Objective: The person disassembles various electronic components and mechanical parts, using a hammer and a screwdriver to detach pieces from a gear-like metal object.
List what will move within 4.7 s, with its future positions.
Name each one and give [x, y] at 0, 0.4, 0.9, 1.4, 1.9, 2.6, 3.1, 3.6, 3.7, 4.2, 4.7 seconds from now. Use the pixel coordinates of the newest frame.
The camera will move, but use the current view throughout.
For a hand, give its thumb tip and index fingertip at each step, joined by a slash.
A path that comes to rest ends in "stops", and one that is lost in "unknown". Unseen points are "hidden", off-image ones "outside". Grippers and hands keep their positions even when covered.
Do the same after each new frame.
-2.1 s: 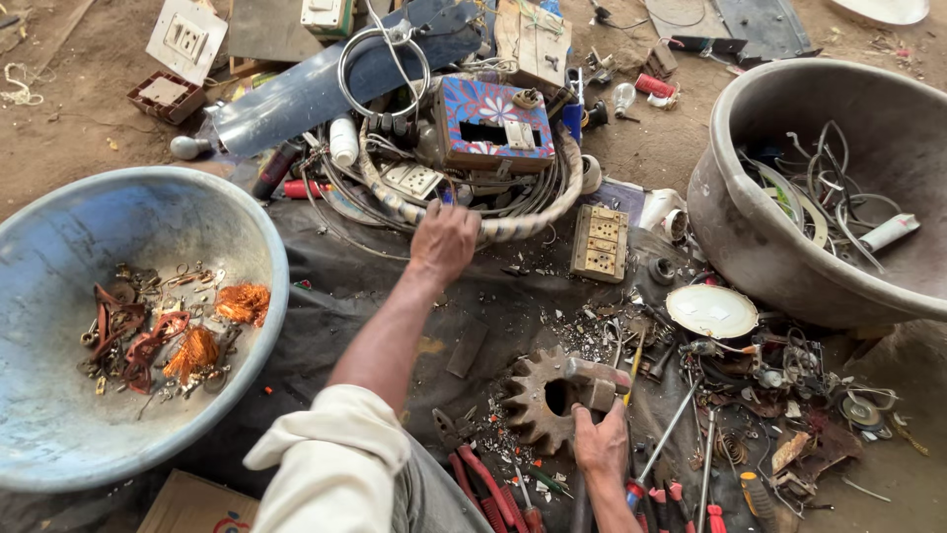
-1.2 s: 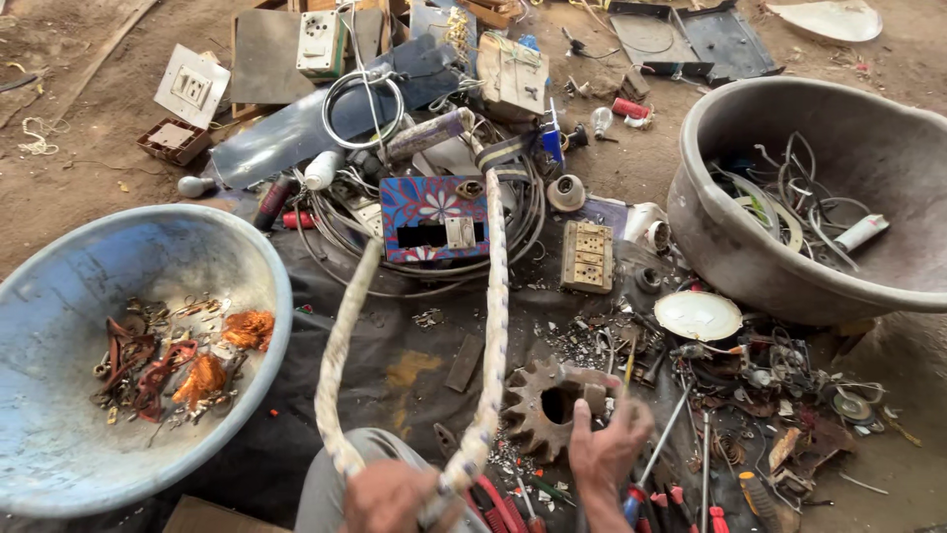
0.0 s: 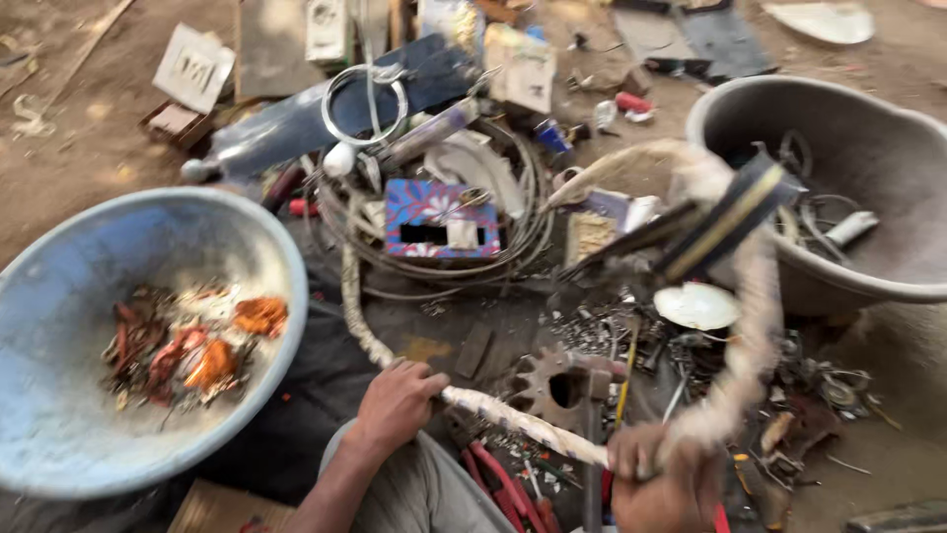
cloth-wrapped hose: [599, 453] [631, 391] [565, 404] [547, 418] [556, 410] [552, 407] [521, 434] [442, 438] [458, 415] [501, 405] [511, 392]
black strap with yellow stripe: [718, 222] [718, 222] [621, 233] [521, 159] [414, 297] [439, 309] [456, 346] stops
left hand: [438, 397]/[444, 385] [479, 413]/[488, 353] [638, 265]/[596, 221] [441, 209]/[445, 197] [445, 356]/[432, 356] [433, 314]/[427, 307] [509, 268]/[528, 285] [477, 237]/[476, 246] [464, 203]/[465, 218] [488, 214]/[474, 207] [525, 118]/[522, 137]
right hand: [690, 442]/[668, 454] [644, 381]/[630, 361] [558, 414]/[550, 399] [574, 379]/[564, 374] [573, 380]/[565, 376] [560, 384]/[557, 376] [519, 434]/[515, 428] [469, 503]/[468, 456] [472, 479]/[478, 442] [498, 426]/[501, 399] [499, 423]/[506, 409]

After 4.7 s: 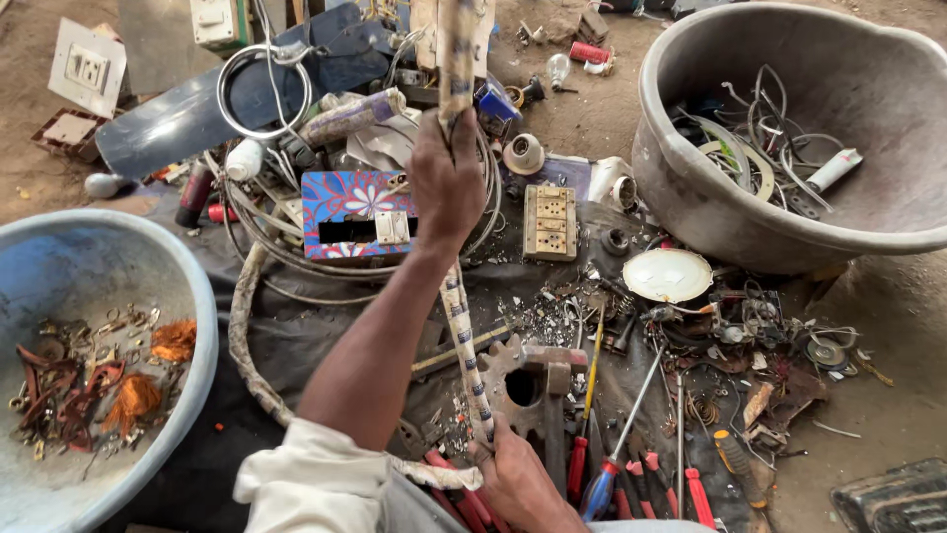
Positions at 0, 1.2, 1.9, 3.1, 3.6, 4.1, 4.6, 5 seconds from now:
cloth-wrapped hose: [479, 415] outside outside [401, 498] [440, 514] [451, 520] [292, 412] [399, 482]
metal-handled hammer: [555, 403] [566, 431] [554, 413] [542, 404] [648, 400] [643, 395] [610, 403] [582, 410]
left hand: [463, 112]/[466, 132] [373, 407]/[336, 420] [357, 396]/[332, 417] [458, 369]/[452, 338] [535, 294]/[531, 297] [538, 288]/[535, 292] [374, 332]/[377, 326] [290, 313]/[257, 284]
right hand: [476, 442]/[483, 424] [554, 426]/[557, 424] [535, 437]/[572, 395] [527, 420]/[546, 389] [637, 401]/[636, 394] [633, 396]/[627, 394] [605, 397]/[601, 399] [577, 406]/[575, 406]

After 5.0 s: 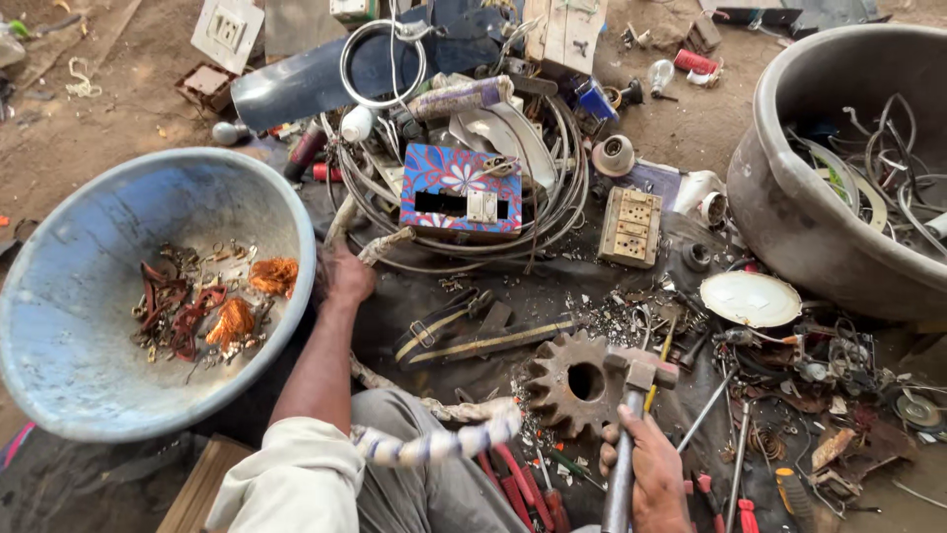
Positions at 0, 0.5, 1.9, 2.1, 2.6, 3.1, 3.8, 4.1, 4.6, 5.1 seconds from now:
cloth-wrapped hose: [436, 444] [518, 502] [494, 447] [505, 462] [513, 475] [505, 452] [526, 420] [458, 419] [463, 396] [575, 365]
metal-handled hammer: [632, 412] [628, 410] [599, 435] [599, 435] [599, 435] [577, 417] [567, 407] [560, 418] stops
left hand: [363, 267]/[339, 236] [316, 312]/[307, 310] [554, 351]/[566, 335] [568, 366]/[605, 329] [582, 376]/[620, 355] [596, 285]/[596, 280] [628, 266]/[616, 267] [549, 285]/[552, 274] [302, 203]/[348, 223] [545, 348]/[552, 333]
right hand: [626, 408]/[624, 408] [621, 405]/[618, 404] [649, 383]/[636, 365] [662, 377]/[622, 352] [627, 370]/[582, 332] [578, 371]/[582, 348] [577, 379]/[584, 357] [498, 494]/[505, 406] [585, 508]/[596, 476] [639, 471]/[648, 444]

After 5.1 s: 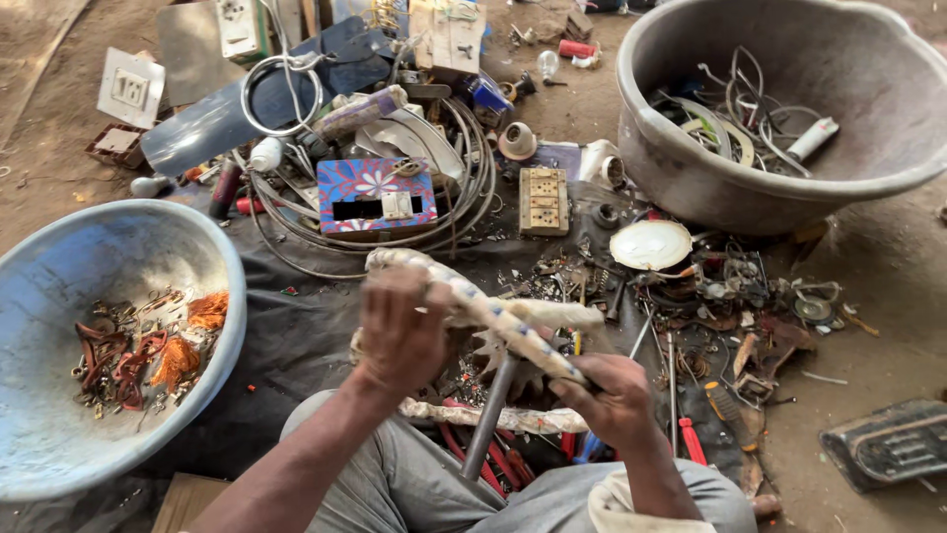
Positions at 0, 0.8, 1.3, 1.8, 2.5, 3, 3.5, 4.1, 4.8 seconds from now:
cloth-wrapped hose: [481, 308] [548, 357] [542, 329] [445, 325] [457, 325] [389, 335] [381, 333] [372, 331] [370, 333]
left hand: [446, 295]/[447, 279] [442, 346]/[440, 324] [453, 312]/[452, 307] [353, 340]/[322, 310] [388, 307]/[389, 267] [558, 367]/[559, 350] [547, 369]/[543, 365] [535, 378]/[530, 380] [528, 377]/[522, 382]
right hand: [555, 390]/[564, 368] [685, 318]/[689, 311] [678, 310]/[667, 311] [568, 404]/[538, 380] [555, 341]/[543, 343] [554, 325]/[538, 332] [537, 332]/[529, 343] [528, 342]/[529, 344] [526, 340]/[528, 338]

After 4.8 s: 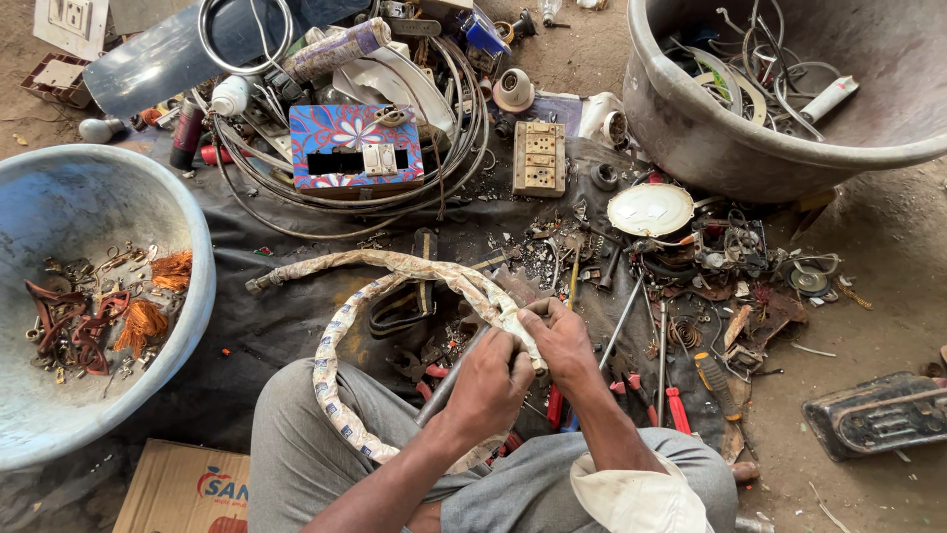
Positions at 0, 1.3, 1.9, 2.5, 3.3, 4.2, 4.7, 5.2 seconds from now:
cloth-wrapped hose: [355, 303] [355, 303] [350, 300] [349, 262] [457, 282] [582, 240] outside hidden
black strap with yellow stripe: [410, 301] [410, 301] [410, 301] [410, 301] [410, 301] [410, 301] [442, 284] [448, 288]
left hand: [524, 352]/[517, 356] [540, 329]/[553, 314] [536, 300]/[532, 300] [511, 267]/[506, 260] [388, 292]/[374, 236] [365, 279]/[393, 258] [414, 255]/[413, 255] [445, 283]/[429, 281]
right hand: [521, 312]/[522, 310] [563, 358]/[582, 298] [570, 354]/[585, 305] [590, 348]/[595, 324] [538, 332]/[531, 314] [686, 356]/[673, 370] [682, 444]/[693, 450] [616, 444]/[636, 431]

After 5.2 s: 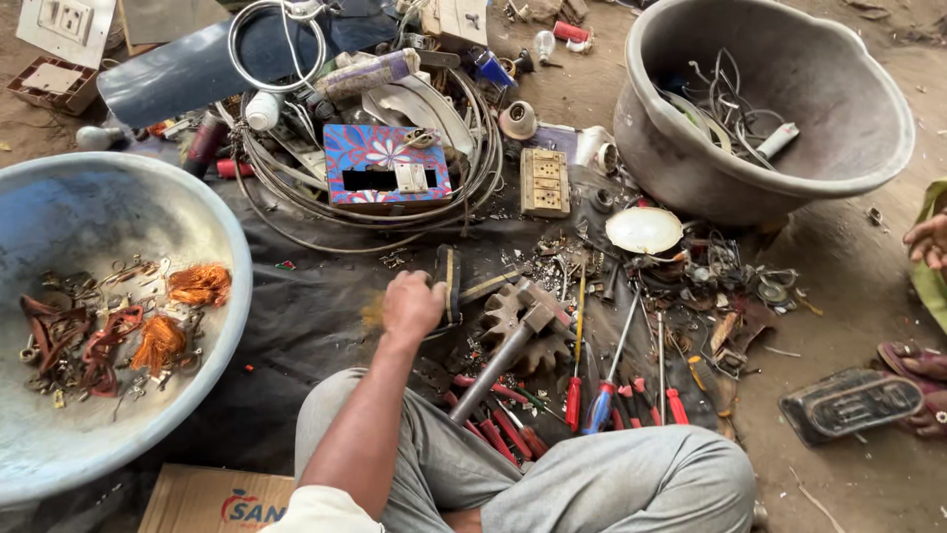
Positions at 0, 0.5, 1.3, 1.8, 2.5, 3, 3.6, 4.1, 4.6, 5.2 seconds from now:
black strap with yellow stripe: [450, 289] [437, 278] [484, 284] [487, 283] [492, 282] [486, 266] [478, 306] [498, 334] [529, 334] [518, 304]
metal-handled hammer: [507, 349] [507, 349] [557, 321] [557, 291] [550, 316] [552, 335] [534, 368] stops
left hand: [448, 284]/[429, 283] [416, 270]/[415, 266] [474, 301]/[461, 306] [481, 301]/[474, 298] [488, 301]/[471, 268] [489, 268]/[486, 256] [512, 318]/[532, 321] [476, 285]/[509, 308] [521, 314]/[534, 319] [516, 320]/[514, 325]
right hand: [619, 418]/[631, 407] [530, 344]/[543, 319] [526, 356]/[526, 364] [540, 338]/[536, 326] [536, 340]/[534, 343] [533, 352]/[532, 357] [514, 342]/[515, 335] [488, 363]/[491, 369] [532, 360]/[531, 356] [536, 320]/[531, 338]

